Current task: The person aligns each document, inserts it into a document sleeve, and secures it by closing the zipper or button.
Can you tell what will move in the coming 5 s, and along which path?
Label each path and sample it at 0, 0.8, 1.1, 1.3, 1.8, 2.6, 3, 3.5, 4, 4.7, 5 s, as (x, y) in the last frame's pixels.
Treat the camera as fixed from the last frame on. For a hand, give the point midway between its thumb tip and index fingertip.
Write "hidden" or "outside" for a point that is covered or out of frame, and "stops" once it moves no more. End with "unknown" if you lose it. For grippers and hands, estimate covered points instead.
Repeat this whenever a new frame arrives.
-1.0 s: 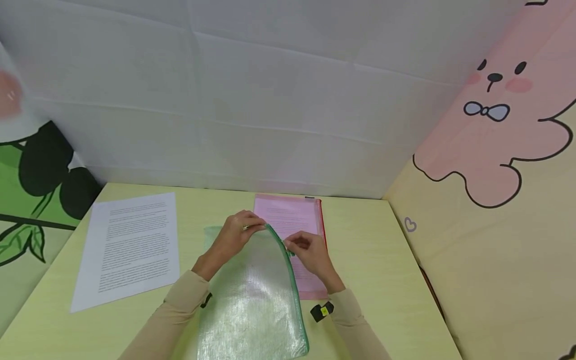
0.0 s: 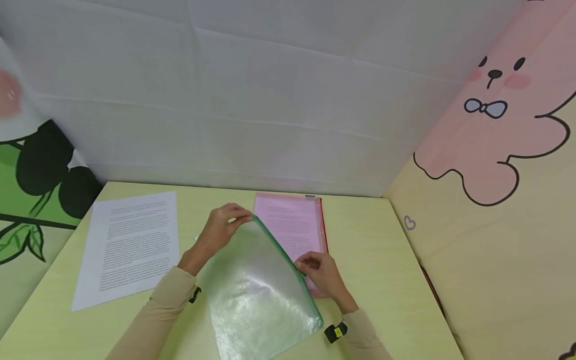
green mesh zipper sleeve: (255, 286) (248, 270) (246, 267) (245, 267) (243, 269) (244, 272) (243, 272) (244, 272) (246, 272) (246, 271) (251, 270)
left hand: (245, 218) (233, 203) (229, 201) (227, 199) (223, 199) (229, 203) (231, 206) (231, 206) (232, 206) (230, 205) (216, 206)
right hand: (288, 264) (293, 270) (296, 273) (300, 277) (308, 286) (308, 291) (300, 280) (285, 256) (272, 246) (272, 247) (277, 248)

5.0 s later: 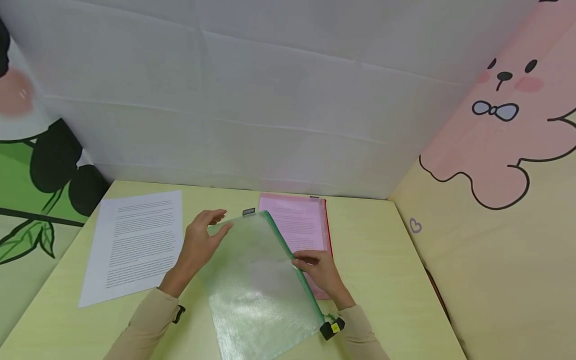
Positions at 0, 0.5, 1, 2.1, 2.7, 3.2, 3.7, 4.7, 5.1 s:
left hand: (222, 219) (198, 236) (207, 255) (209, 244) (204, 244) (192, 240) (176, 239) (141, 245) (127, 247)
right hand: (286, 259) (291, 260) (295, 258) (288, 268) (287, 262) (278, 252) (265, 242) (242, 237) (230, 237)

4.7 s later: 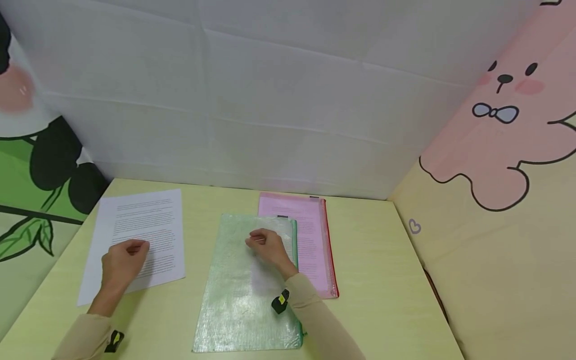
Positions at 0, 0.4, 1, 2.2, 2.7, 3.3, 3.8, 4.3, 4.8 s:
white printed document: (136, 243) (136, 243) (136, 243) (136, 243) (137, 243) (139, 243) (141, 243) (145, 242) (157, 234)
left hand: (139, 244) (126, 246) (104, 251) (76, 264) (79, 265) (81, 267) (84, 268) (93, 265) (102, 259)
right hand: (241, 237) (229, 237) (210, 238) (177, 247) (172, 250) (178, 248) (181, 248) (185, 246) (197, 245)

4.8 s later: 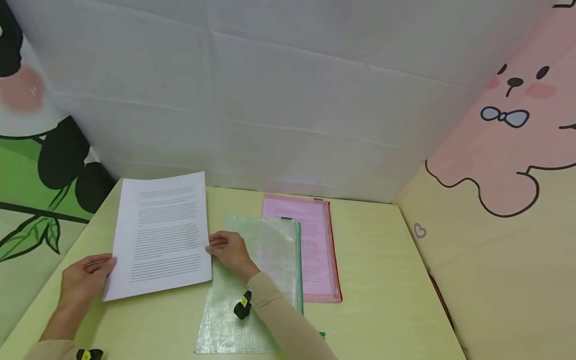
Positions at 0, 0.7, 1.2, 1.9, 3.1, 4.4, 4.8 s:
white printed document: (161, 234) (181, 227) (197, 226) (221, 227) (259, 241) (275, 241) (288, 243)
left hand: (107, 257) (130, 252) (147, 247) (172, 238) (207, 253) (225, 243) (239, 242)
right hand: (200, 245) (219, 242) (237, 241) (260, 243) (292, 251) (308, 240) (319, 242)

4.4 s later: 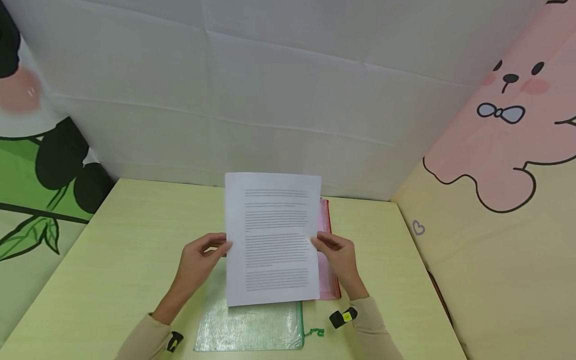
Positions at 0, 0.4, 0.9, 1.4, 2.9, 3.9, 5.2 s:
green mesh zipper sleeve: (255, 280) (255, 280) (255, 280) (255, 280) (255, 280) (256, 279) (261, 291)
white printed document: (273, 239) (286, 241) (301, 244) (318, 248) (351, 258) (352, 263) (345, 271)
left hand: (224, 241) (237, 240) (254, 242) (270, 244) (282, 266) (287, 266) (288, 272)
right hand: (306, 238) (317, 240) (330, 242) (345, 248) (375, 262) (377, 266) (373, 270)

